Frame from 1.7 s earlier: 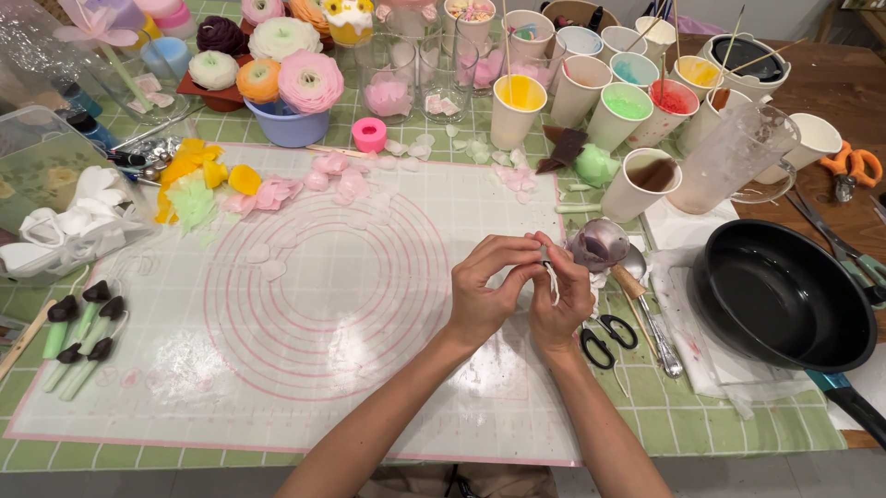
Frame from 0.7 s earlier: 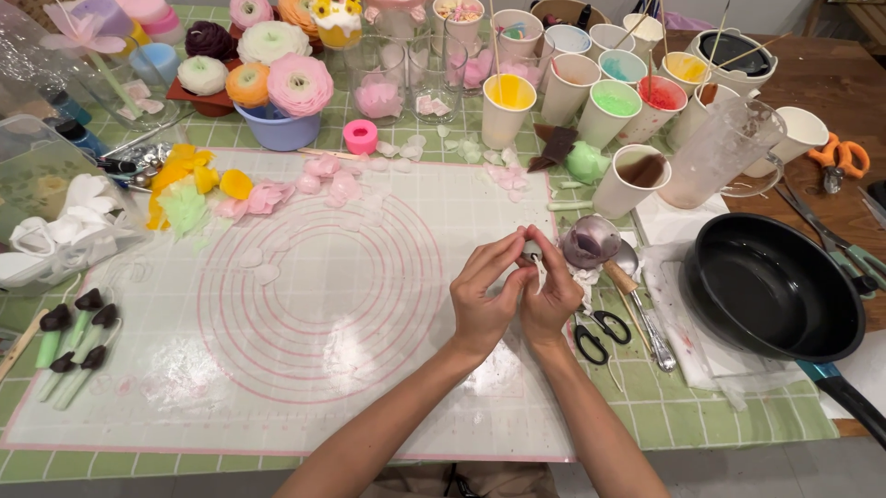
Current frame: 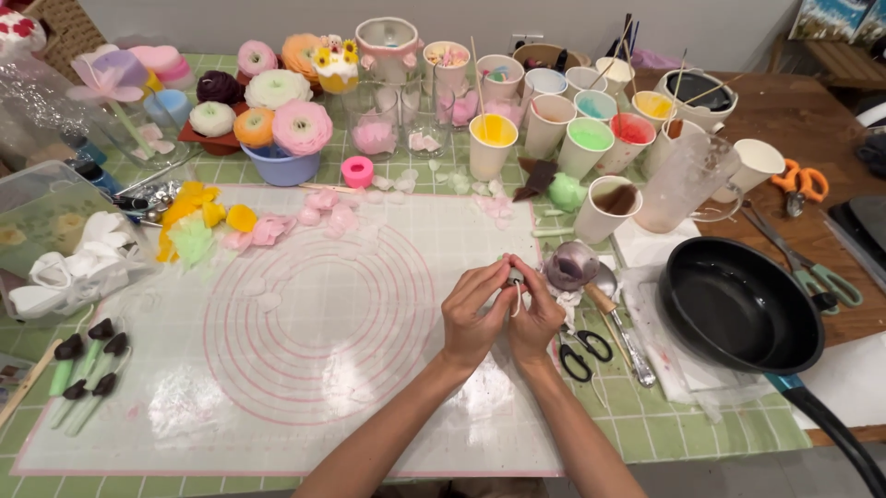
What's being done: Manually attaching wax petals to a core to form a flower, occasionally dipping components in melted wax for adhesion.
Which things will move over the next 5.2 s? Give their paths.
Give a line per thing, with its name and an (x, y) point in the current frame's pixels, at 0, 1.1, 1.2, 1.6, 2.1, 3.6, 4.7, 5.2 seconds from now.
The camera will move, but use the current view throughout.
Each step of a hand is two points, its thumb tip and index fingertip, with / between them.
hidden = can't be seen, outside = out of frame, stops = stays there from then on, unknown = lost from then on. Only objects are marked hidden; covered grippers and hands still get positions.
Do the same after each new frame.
wax flower bud on a green stem with wick: (515, 277) (518, 284) (519, 283) (507, 268) (508, 263) (514, 265) hidden (496, 263)
left hand: (511, 289)/(506, 264) (517, 294)/(512, 269) (516, 294)/(510, 270) (482, 254)/(476, 228) (418, 162)/(422, 160) (440, 181)/(433, 181) (629, 216)/(636, 208) (697, 287)/(708, 287)
right hand: (509, 281)/(517, 260) (511, 282)/(519, 264) (512, 282)/(518, 264) (499, 275)/(512, 250) (495, 269)/(506, 256) (505, 272)/(511, 257) (504, 270)/(501, 257) (495, 271)/(493, 259)

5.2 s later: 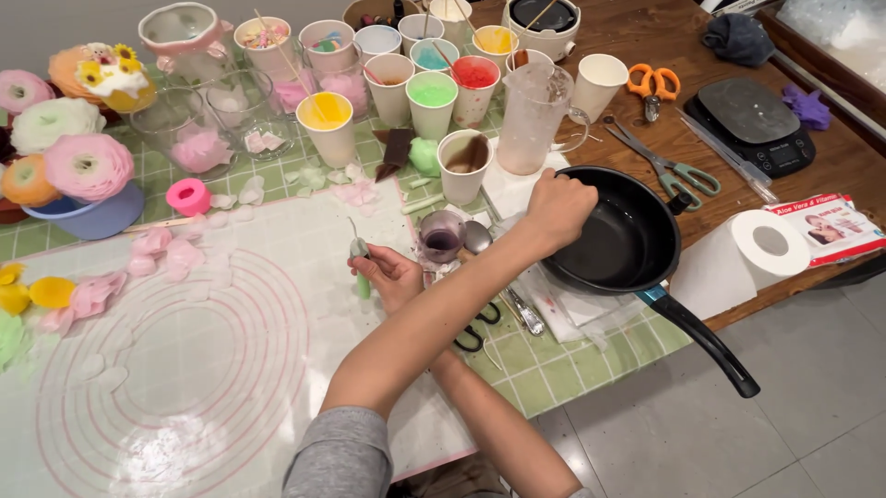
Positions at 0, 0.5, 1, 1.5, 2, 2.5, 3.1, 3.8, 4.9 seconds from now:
wax flower bud on a green stem with wick: (359, 252) (357, 249) (359, 255) (362, 262) (350, 272) (344, 276) (350, 275) (348, 275) (328, 302)
thin pale green wax petal: hidden hidden hidden (342, 243) (330, 271) hidden hidden hidden hidden
left hand: (566, 217)/(576, 214) (562, 226)/(571, 218) (481, 130)/(485, 124) (331, 246)/(333, 241) (319, 282)/(326, 274) (321, 283)/(322, 275) (331, 284)/(338, 269) (326, 283)/(329, 264) (318, 305)/(325, 291)
right hand: (358, 262)/(357, 248) (356, 259)/(354, 241) (374, 252)/(377, 236) (357, 272)/(373, 254) (356, 279)/(371, 259) (351, 281)/(353, 249) (352, 281)/(354, 257) (349, 284)/(349, 255) (325, 308)/(317, 281)

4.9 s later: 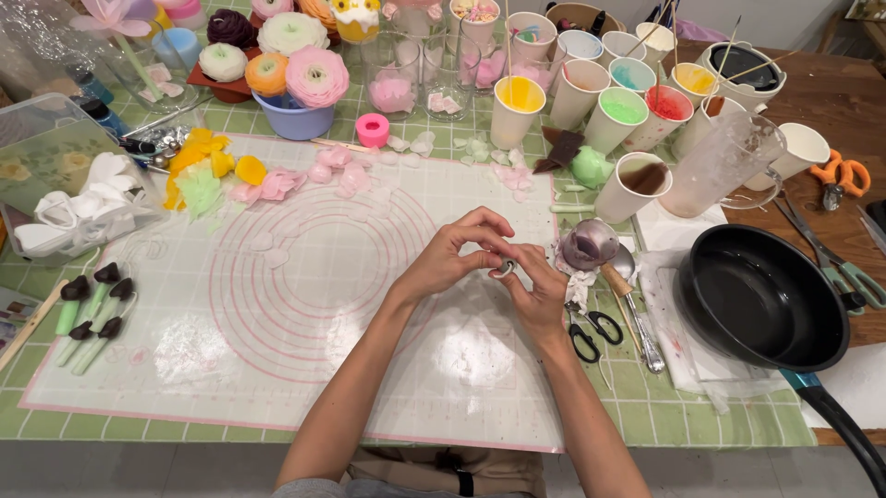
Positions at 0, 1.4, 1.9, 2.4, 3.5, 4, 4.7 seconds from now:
wax flower bud on a green stem with wick: (505, 266) (520, 244) (520, 230) (515, 232) (538, 232) (513, 236) (512, 238)
thin pale green wax petal: hidden hidden hidden hidden (510, 201) (511, 225) (508, 231)
left hand: (498, 265)/(513, 255) (473, 145)/(468, 144) (707, 214)/(714, 213) (724, 273)/(731, 276) (511, 189)/(509, 184) (502, 228)/(505, 226) (498, 233)/(504, 231)
right hand: (493, 270)/(502, 244) (501, 251)/(521, 236) (534, 233)/(510, 226) (521, 239)/(514, 225) (535, 240)/(541, 223) (508, 249)/(525, 231) (503, 250)/(516, 220)

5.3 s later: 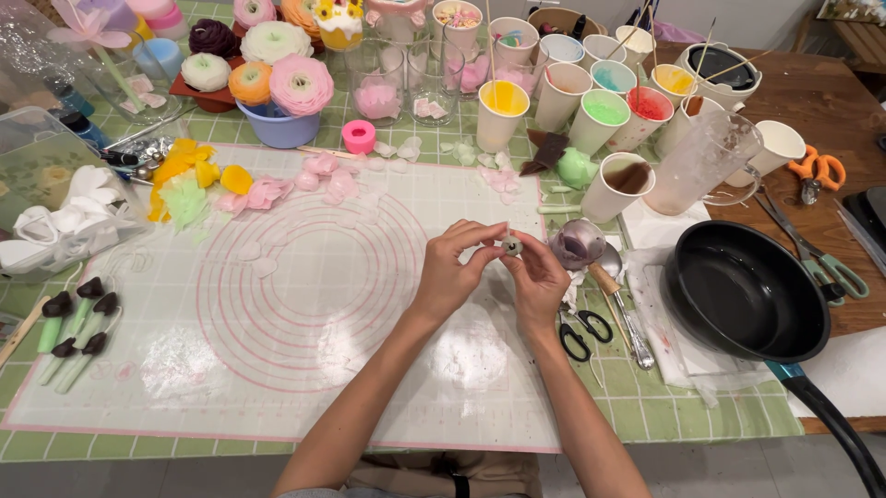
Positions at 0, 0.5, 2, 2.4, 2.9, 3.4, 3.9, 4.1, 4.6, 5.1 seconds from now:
thin pale green wax petal: hidden hidden hidden hidden hidden hidden hidden hidden (471, 139) (733, 279)
left hand: (500, 252)/(507, 229) (512, 260)/(507, 239) (515, 254)/(503, 245) (514, 253)/(503, 243) (434, 129)/(441, 122) (435, 153)/(440, 143) (433, 147)/(441, 142) (444, 147)/(446, 145) (469, 125)/(468, 125) (724, 265)/(726, 266)
right hand: (507, 255)/(517, 233) (509, 254)/(532, 222) (505, 257)/(513, 237) (507, 257)/(513, 235) (509, 245)/(516, 223) (508, 245)/(516, 226) (522, 243)/(529, 226) (522, 244)/(528, 227) (526, 240)/(518, 224) (512, 245)/(511, 226)

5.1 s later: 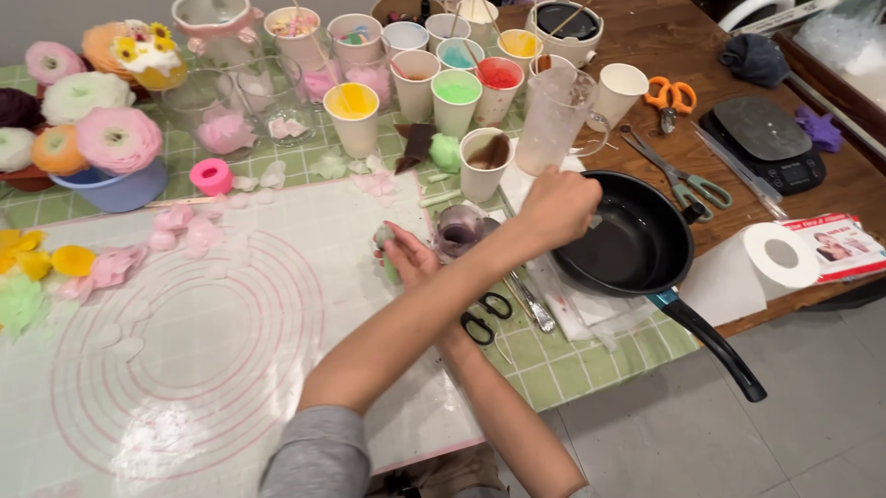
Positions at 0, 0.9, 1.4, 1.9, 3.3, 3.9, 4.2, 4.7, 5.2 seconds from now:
wax flower bud on a green stem with wick: (383, 238) (371, 241) (403, 221) (374, 246) (356, 256) (362, 249) (363, 251) (373, 249) (375, 248)
thin pale green wax petal: (594, 220) (493, 168) (416, 128) (353, 233) (340, 252) hidden hidden hidden hidden
left hand: (583, 209)/(586, 210) (592, 228)/(596, 216) (400, 129)/(399, 121) (344, 237)/(340, 232) (331, 255)/(337, 251) (344, 258)/(344, 243) (342, 260)/(341, 241) (356, 267)/(348, 242) (361, 274)/(344, 244)
right hand: (386, 245)/(383, 224) (372, 252)/(372, 231) (404, 230)/(411, 210) (366, 259)/(383, 238) (358, 265)/(359, 240) (362, 261)/(376, 236) (367, 261)/(380, 242) (384, 258)/(391, 243) (384, 257)/(393, 240)

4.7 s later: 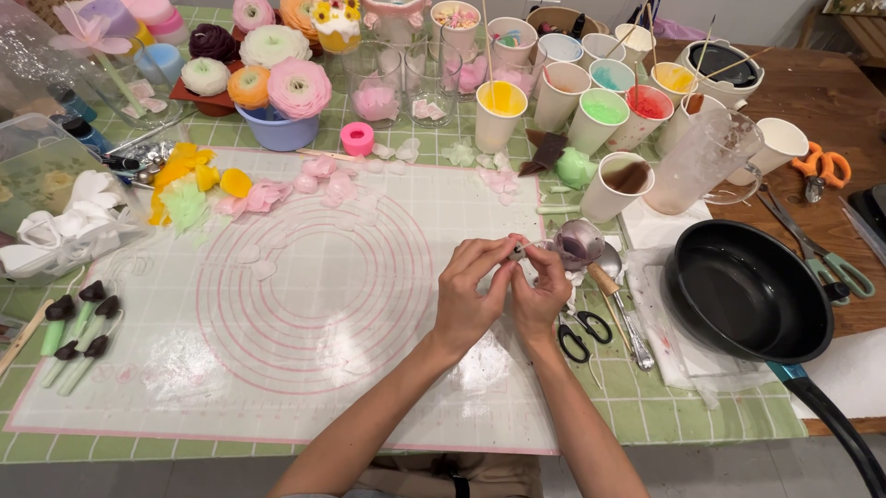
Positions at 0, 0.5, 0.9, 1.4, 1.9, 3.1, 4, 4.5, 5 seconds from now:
wax flower bud on a green stem with wick: (516, 252) (522, 252) (517, 241) (521, 236) (514, 232) (511, 231) (519, 239) (505, 246) (500, 248)
thin pale green wax petal: hidden hidden hidden hidden (491, 123) hidden (513, 207) (506, 238) (501, 243)
left hand: (510, 265)/(512, 240) (512, 273)/(512, 241) (453, 182)/(457, 174) (446, 159)/(450, 153) (489, 123)/(487, 115) (707, 286)/(716, 273) (504, 206)/(504, 199) (500, 238)/(502, 233) (491, 241)/(496, 237)
right hand: (511, 262)/(525, 249) (516, 261)/(532, 248) (503, 250)/(520, 228) (536, 238)/(513, 222) (523, 238)/(507, 221) (518, 239)/(508, 224) (512, 249)/(528, 225) (496, 257)/(517, 225) (494, 259)/(505, 230)

